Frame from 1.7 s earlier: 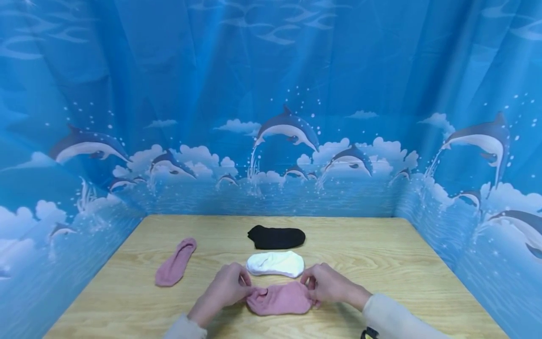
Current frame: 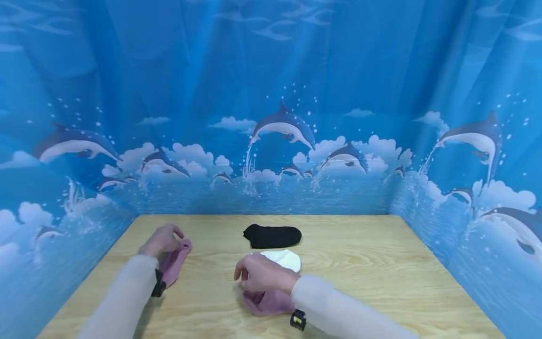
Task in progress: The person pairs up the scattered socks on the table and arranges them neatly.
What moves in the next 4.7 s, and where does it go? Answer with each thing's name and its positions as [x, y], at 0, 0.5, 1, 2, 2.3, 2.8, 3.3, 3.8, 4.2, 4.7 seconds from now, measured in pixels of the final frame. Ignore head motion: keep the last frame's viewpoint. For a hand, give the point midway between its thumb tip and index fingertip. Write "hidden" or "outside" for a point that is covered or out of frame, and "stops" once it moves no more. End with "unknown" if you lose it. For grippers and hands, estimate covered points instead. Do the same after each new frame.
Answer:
pink ankle sock: [175, 264] [186, 268] [195, 266] [217, 260] [235, 256] [263, 264] [271, 273] [277, 283] [278, 293] [280, 301]
left hand: [180, 244] [183, 250] [184, 249] [197, 250] [211, 250] [233, 258] [243, 268] [249, 280] [251, 289] [254, 295]
right hand: [237, 283] [223, 286] [220, 280] [237, 262] [252, 247] [276, 248] [285, 256] [291, 266] [292, 277] [298, 286]

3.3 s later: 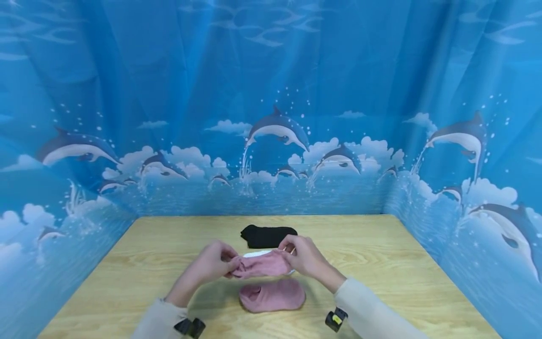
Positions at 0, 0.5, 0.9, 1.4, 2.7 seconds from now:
pink ankle sock: [262, 265] [268, 274] [269, 284] [272, 293] hidden
left hand: [240, 266] [245, 277] [247, 286] [250, 292] unknown
right hand: [280, 254] [286, 264] [287, 274] [292, 283] unknown

